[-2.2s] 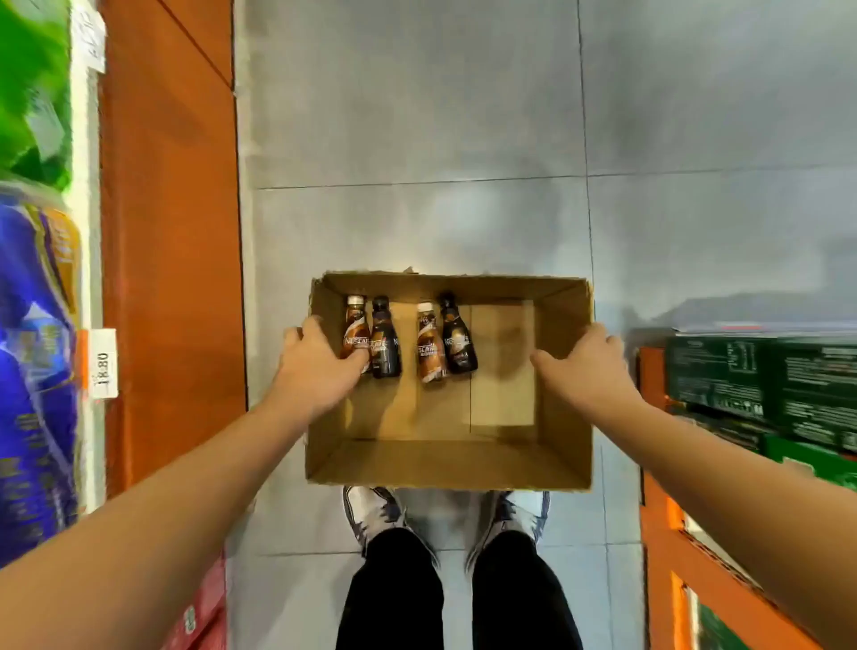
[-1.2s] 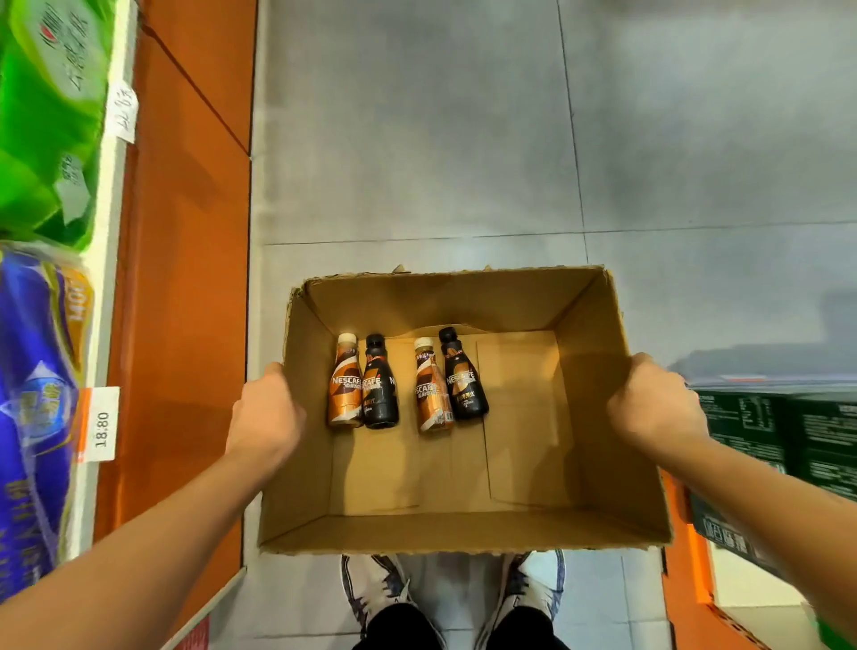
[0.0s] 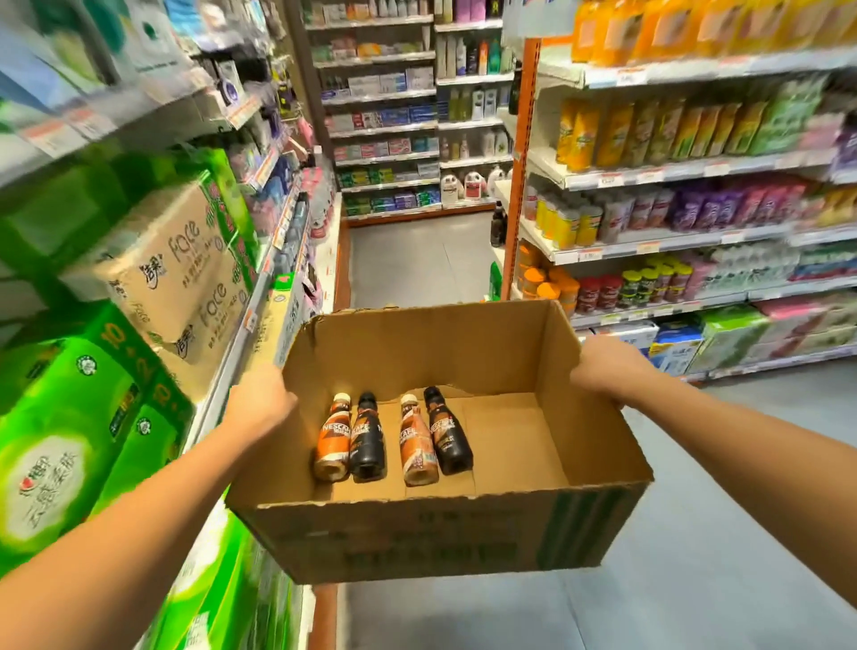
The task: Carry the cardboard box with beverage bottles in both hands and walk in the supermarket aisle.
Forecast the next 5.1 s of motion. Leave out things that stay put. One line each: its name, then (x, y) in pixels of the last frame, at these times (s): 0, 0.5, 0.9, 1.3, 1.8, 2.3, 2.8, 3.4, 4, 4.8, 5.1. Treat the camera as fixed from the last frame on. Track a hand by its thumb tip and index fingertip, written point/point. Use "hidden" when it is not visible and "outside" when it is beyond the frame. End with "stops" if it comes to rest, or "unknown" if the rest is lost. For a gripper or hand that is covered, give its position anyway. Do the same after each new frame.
open cardboard box: (439, 440) (414, 282) (389, 204) (388, 165) (393, 135) (427, 119) (468, 110) (519, 114) (531, 119) (529, 142) (539, 163)
left hand: (286, 394)/(272, 388) (304, 263)/(294, 263) (309, 193)/(305, 193) (326, 156)/(323, 158) (348, 122)/(346, 124) (394, 105)/(393, 105) (454, 95)/(454, 95) (533, 97)/(534, 100) (571, 104)/(573, 107) (570, 132)/(572, 134) (577, 154)/(579, 157)
right hand: (581, 369)/(586, 380) (502, 228)/(505, 231) (457, 164)/(462, 171) (438, 131)/(439, 137) (436, 111)/(439, 114) (463, 101)/(466, 105) (496, 100)/(492, 103) (517, 106)/(516, 110) (502, 107)/(501, 111) (498, 128)/(496, 134) (510, 154)/(510, 153)

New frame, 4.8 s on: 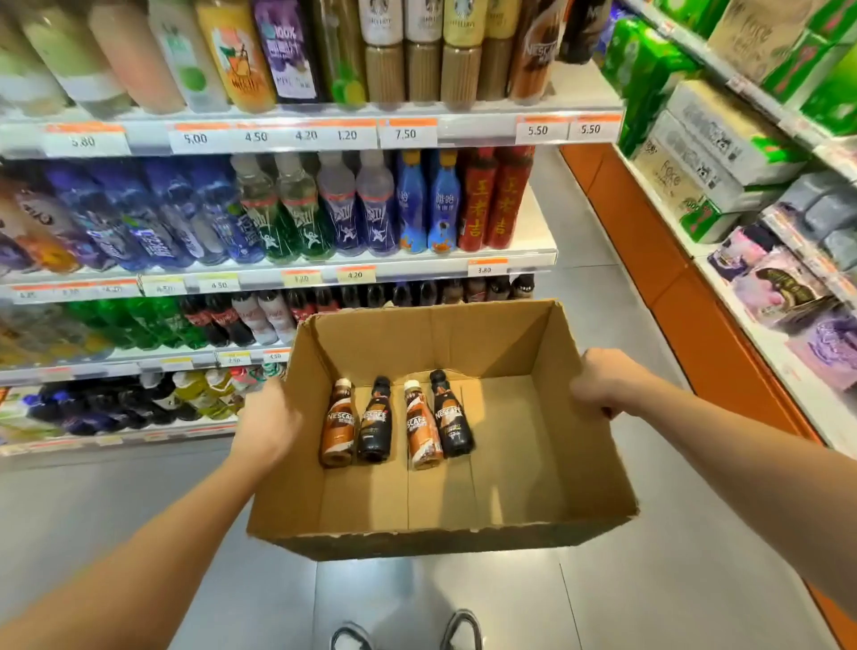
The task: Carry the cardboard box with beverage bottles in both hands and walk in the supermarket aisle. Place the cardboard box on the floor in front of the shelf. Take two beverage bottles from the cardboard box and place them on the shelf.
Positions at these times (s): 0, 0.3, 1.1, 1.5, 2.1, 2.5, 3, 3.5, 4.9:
open cardboard box: (438, 429) (392, 455) (375, 478) (383, 487) (383, 492) (384, 494) (384, 494) (384, 494) hidden
brown Nescafe bottle with cream cap: (422, 426) (422, 426) (422, 426) (422, 426) (422, 426) (422, 426) (373, 475) (375, 472) (463, 201)
black Nescafe bottle: (450, 415) (450, 415) (450, 415) (450, 415) (450, 415) (450, 415) (387, 471) (392, 470) (538, 221)
left hand: (282, 407)/(281, 400) (260, 445)/(258, 438) (293, 480)/(290, 473) (311, 495)/(304, 483) (316, 492)/(309, 484) (365, 472)/(356, 462) (382, 481)/(368, 479) (385, 479)/(369, 472) (484, 230)/(460, 203)
right hand: (584, 385)/(583, 398) (505, 414)/(505, 421) (445, 453)/(449, 445) (448, 463)/(452, 452) (444, 468)/(448, 464) (390, 465)/(397, 451) (384, 478)/(395, 469) (388, 481)/(398, 469) (520, 243)/(550, 230)

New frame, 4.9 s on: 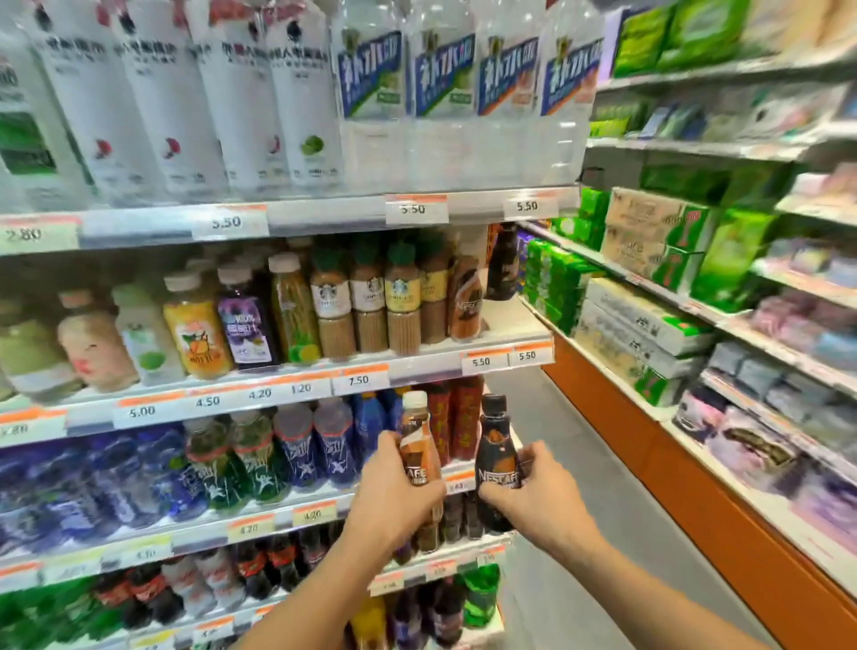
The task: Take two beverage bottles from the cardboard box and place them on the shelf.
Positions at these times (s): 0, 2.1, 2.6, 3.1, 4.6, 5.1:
brown Nescafe bottle with cream cap: (418, 450) hidden hidden (492, 264) stops
black Nescafe bottle: (497, 464) (571, 269) (565, 272) (558, 265) (527, 271) (522, 271)
right hand: (483, 491)/(511, 471) (559, 288)/(571, 275) (553, 291)/(565, 278) (546, 285)/(559, 271) (511, 288)/(530, 270) (508, 287)/(528, 269)

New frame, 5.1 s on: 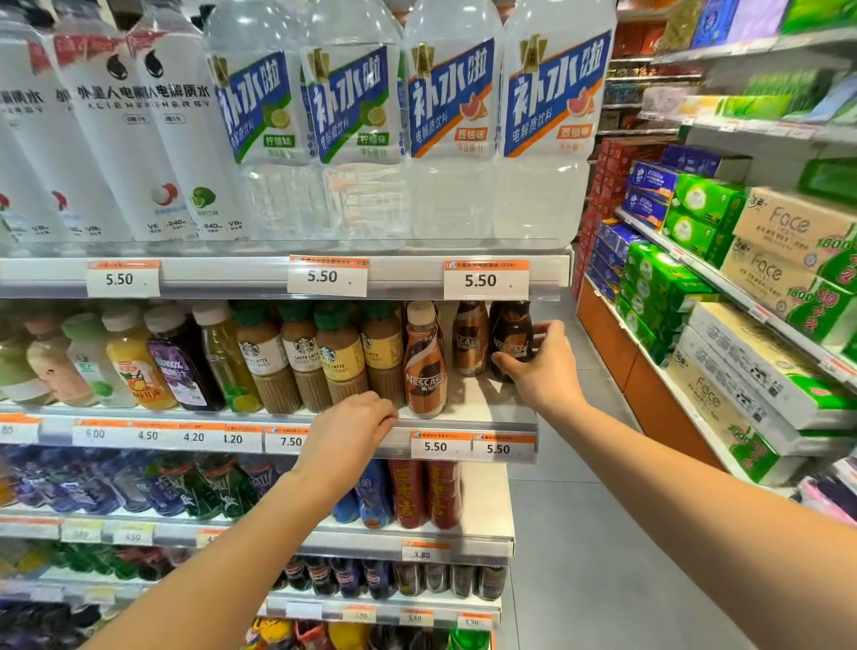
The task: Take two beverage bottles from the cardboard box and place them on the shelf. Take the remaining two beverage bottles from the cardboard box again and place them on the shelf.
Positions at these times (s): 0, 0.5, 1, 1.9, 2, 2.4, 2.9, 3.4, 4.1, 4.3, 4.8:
brown Nescafe bottle with cream cap: hidden hidden outside outside outside outside outside outside outside outside (271, 598)
left hand: (396, 412)/(399, 413) (395, 411)/(400, 413) (358, 480)/(360, 472) outside outside outside outside outside outside outside (278, 624)/(270, 604)
right hand: (496, 353)/(529, 332) (491, 362)/(535, 329) (484, 431)/(495, 424) outside outside outside outside outside outside outside outside

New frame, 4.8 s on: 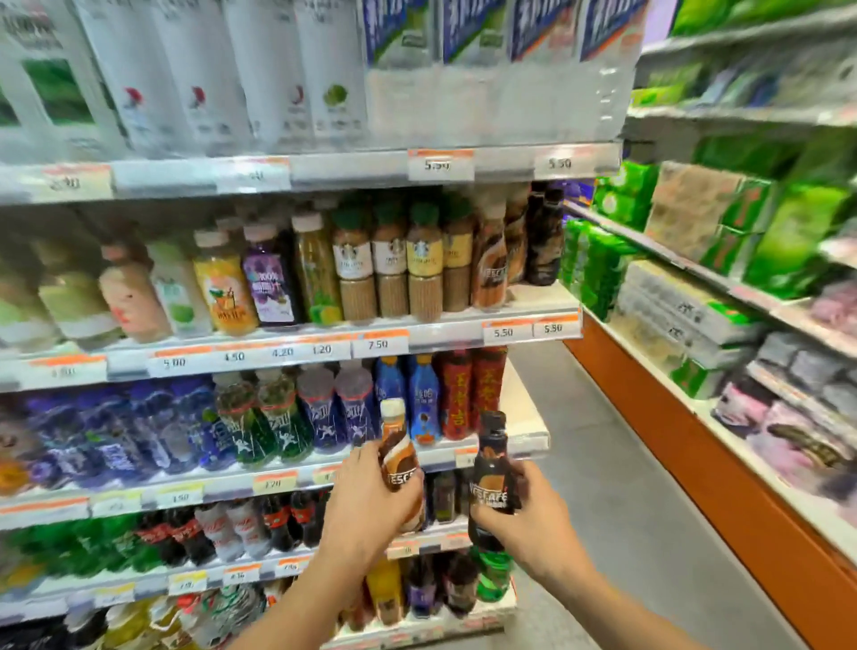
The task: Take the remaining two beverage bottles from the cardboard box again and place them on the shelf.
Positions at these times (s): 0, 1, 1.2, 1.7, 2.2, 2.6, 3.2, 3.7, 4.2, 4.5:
brown Nescafe bottle with cream cap: (399, 462) (525, 262) (518, 263) (543, 250) (527, 248) (525, 250) (525, 252) (534, 247) (539, 259) (540, 259)
black Nescafe bottle: (491, 482) (610, 251) (597, 248) (604, 245) (613, 250) stops
left hand: (419, 471)/(400, 465) (561, 257)/(532, 247) (554, 256)/(524, 245) (570, 240)/(538, 230) (552, 247)/(520, 227) (550, 248)/(515, 226) (555, 249)/(528, 248) (559, 234)/(535, 224) (548, 220)/(535, 226) (547, 220)/(538, 222)
right hand: (479, 517)/(490, 480) (597, 266)/(613, 244) (585, 263)/(601, 241) (592, 260)/(607, 236) (603, 266)/(617, 241) stops

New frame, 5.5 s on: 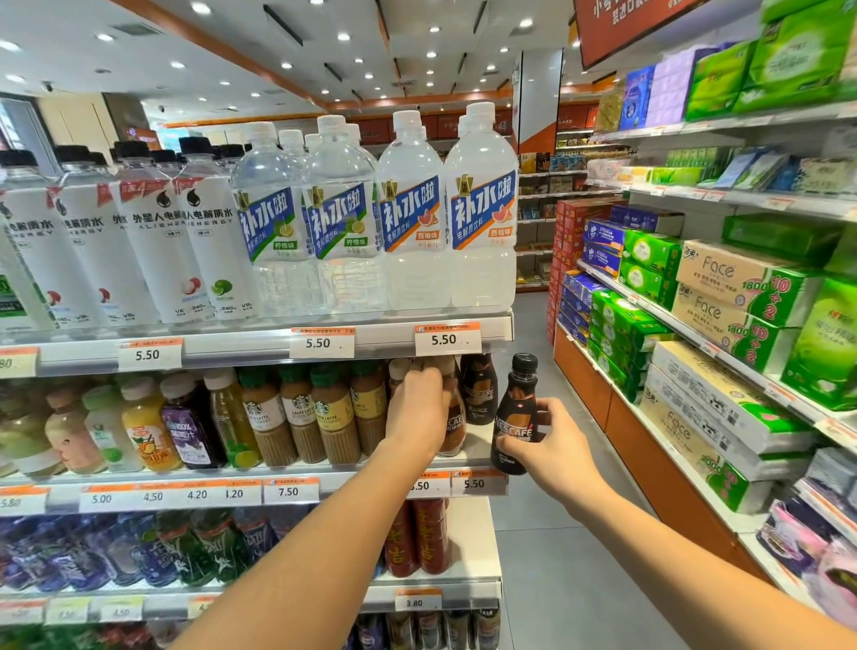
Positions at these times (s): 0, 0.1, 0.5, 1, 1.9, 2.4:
black Nescafe bottle: (516, 417) (515, 416) (512, 413) (499, 405) (488, 405) (488, 404)
left hand: (442, 384)/(437, 380) (442, 384)/(437, 380) (448, 401)/(429, 381) (389, 458)/(382, 449) (375, 449)/(382, 454) (376, 449)/(381, 455)
right hand: (499, 437)/(523, 405) (498, 437)/(522, 405) (494, 435)/(518, 403) (484, 424)/(506, 394) (477, 428)/(495, 392) (480, 431)/(495, 394)

